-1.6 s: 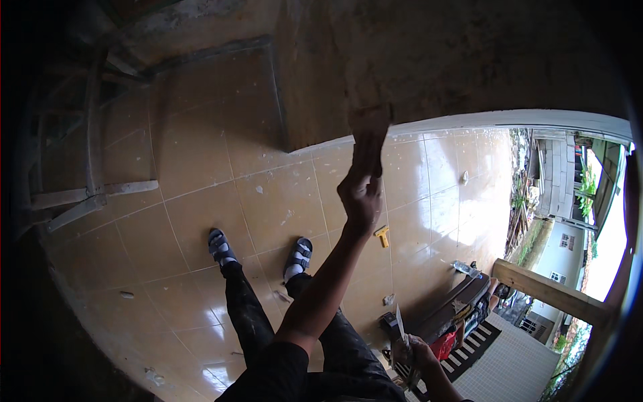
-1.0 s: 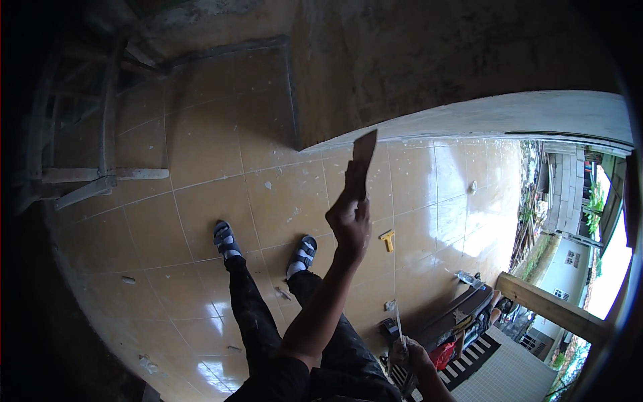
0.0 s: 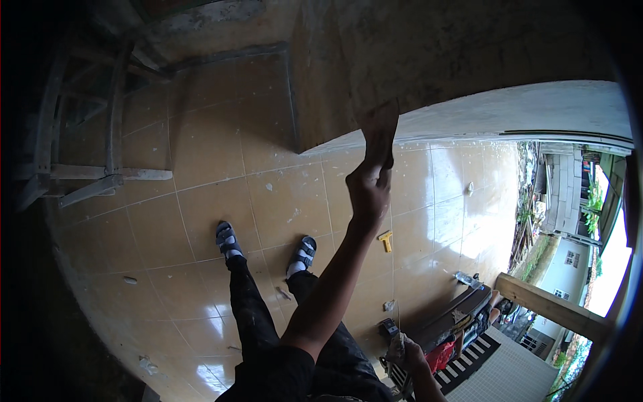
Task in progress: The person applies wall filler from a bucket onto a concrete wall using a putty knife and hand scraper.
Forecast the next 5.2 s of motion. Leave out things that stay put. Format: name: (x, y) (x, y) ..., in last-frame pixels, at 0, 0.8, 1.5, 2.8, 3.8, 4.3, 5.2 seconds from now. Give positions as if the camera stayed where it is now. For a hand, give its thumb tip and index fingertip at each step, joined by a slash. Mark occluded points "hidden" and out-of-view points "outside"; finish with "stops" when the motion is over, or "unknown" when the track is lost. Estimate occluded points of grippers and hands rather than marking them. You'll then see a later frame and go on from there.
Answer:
red plastic hand scraper: (381, 131) (404, 156) (510, 36) hidden hidden hidden hidden
left hand: (377, 159)/(373, 137) (385, 188)/(381, 159) outside unknown
right hand: (401, 337)/(400, 344) (402, 343)/(398, 346) (412, 329)/(401, 334) unknown

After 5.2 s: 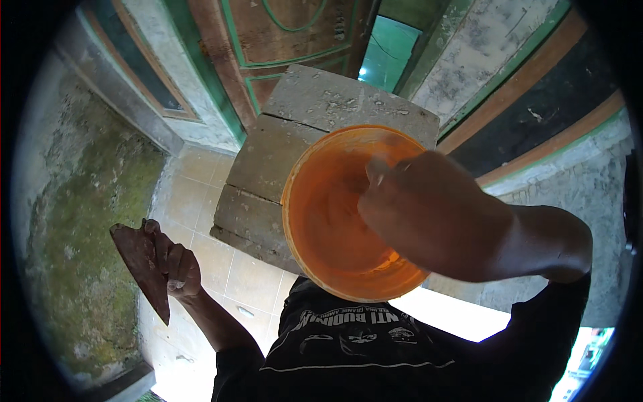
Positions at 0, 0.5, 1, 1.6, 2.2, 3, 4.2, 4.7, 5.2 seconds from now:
red plastic hand scraper: (142, 265) (134, 217) (157, 201) (313, 318) (368, 357) (429, 360) (471, 364) (489, 351) (501, 333)
metal putty knife: (378, 171) (375, 204) (423, 205) (441, 234) (420, 345) (433, 378) (450, 386) (473, 379) (497, 353)
left hand: (138, 246)/(147, 231) (146, 189)/(153, 185) (162, 182)/(180, 175) (270, 321)/(280, 287) (348, 351)/(359, 339) (414, 366)/(421, 351) (455, 370)/(465, 363) (474, 351)/(483, 358) (503, 324)/(506, 322)
right hand: (402, 225)/(408, 219) (406, 218)/(415, 217) (469, 230)/(471, 200) (460, 281)/(444, 256) (437, 355)/(448, 352) (440, 394)/(425, 390) outside/(440, 397) (469, 394)/(462, 389) (489, 368)/(499, 364)

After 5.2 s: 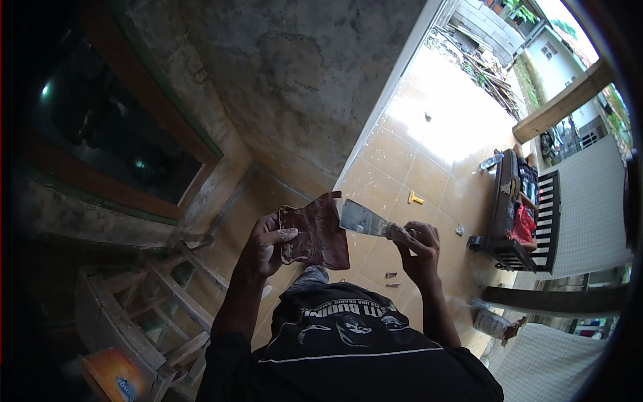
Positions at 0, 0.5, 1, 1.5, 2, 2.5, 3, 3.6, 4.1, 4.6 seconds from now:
red plastic hand scraper: (316, 233) (341, 187) (343, 204) (369, 222) (341, 213) (349, 186) (344, 172) (353, 163) (349, 141) (376, 133)
metal putty knife: (376, 225) (376, 209) (392, 179) (404, 199) (416, 216) (433, 210) (438, 204) (441, 200) (447, 197) (460, 189)
left hand: (294, 232)/(302, 217) (318, 216)/(334, 197) (330, 218)/(330, 203) (360, 232)/(354, 217) (341, 223)/(340, 218) (357, 196)/(348, 188) (357, 186)/(349, 178) (366, 175)/(357, 169) (362, 163)/(353, 154) (387, 153)/(377, 140)
right hand: (396, 243)/(396, 230) (399, 218)/(388, 227) (411, 196)/(401, 188) (426, 192)/(420, 188) (432, 218)/(425, 210) (449, 211)/(441, 205) (455, 207)/(448, 200) (456, 204)/(450, 197) (462, 203)/(456, 195) (469, 194)/(465, 187)

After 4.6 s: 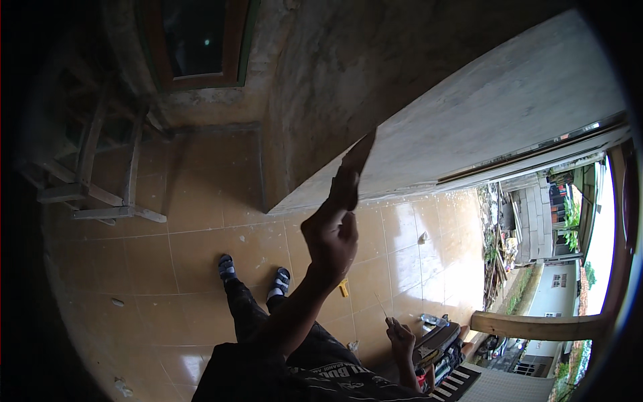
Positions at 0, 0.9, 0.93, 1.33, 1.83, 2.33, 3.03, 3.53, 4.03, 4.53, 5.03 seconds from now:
red plastic hand scraper: (357, 164) (424, 83) (417, 70) (382, 73) (262, 191) (289, 179) (335, 144) outside (339, 224) (258, 246) (250, 245)
metal putty knife: (387, 317) (391, 300) (390, 297) (384, 293) (389, 304) (385, 315) (370, 293) (365, 279) (370, 247) (374, 242) (313, 278)
left hand: (346, 199)/(348, 171) (404, 137)/(417, 95) (406, 128)/(420, 88) (356, 91)/(352, 66) (246, 181)/(249, 186) (284, 176)/(287, 182) (336, 119)/(339, 119) unknown
right hand: (389, 329)/(392, 319) (394, 315)/(397, 305) (393, 314)/(396, 304) (387, 309)/(388, 300) (393, 318)/(394, 309) (390, 332)/(391, 323) (372, 311)/(373, 303) (368, 295)/(362, 293) (402, 274)/(377, 281) (388, 269)/(371, 271) (336, 294)/(330, 281)

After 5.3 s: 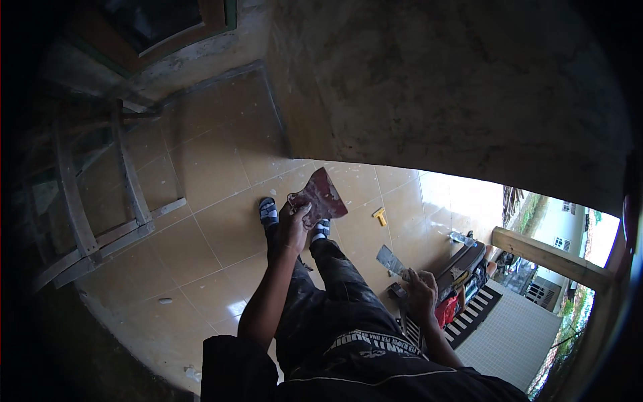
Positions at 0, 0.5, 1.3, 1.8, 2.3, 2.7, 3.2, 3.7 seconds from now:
red plastic hand scraper: (318, 199) (372, 170) (380, 185) (378, 153) (392, 189) (399, 189) (366, 148) (377, 167)
metal putty knife: (396, 265) (385, 294) (400, 288) (400, 284) (401, 289) stops
left hand: (309, 204)/(309, 195) (370, 194)/(373, 178) (387, 196)/(386, 183) (379, 187)/(379, 169) (391, 204)/(395, 187) (398, 205)/(402, 188) (372, 180)/(371, 168) (375, 193)/(375, 170)
right hand: (408, 285)/(410, 272) (395, 308)/(397, 297) (409, 306)/(411, 293) (408, 304)/(411, 291) (407, 306)/(411, 292) (408, 304)/(408, 290) (401, 308)/(406, 293) (403, 311)/(407, 297)

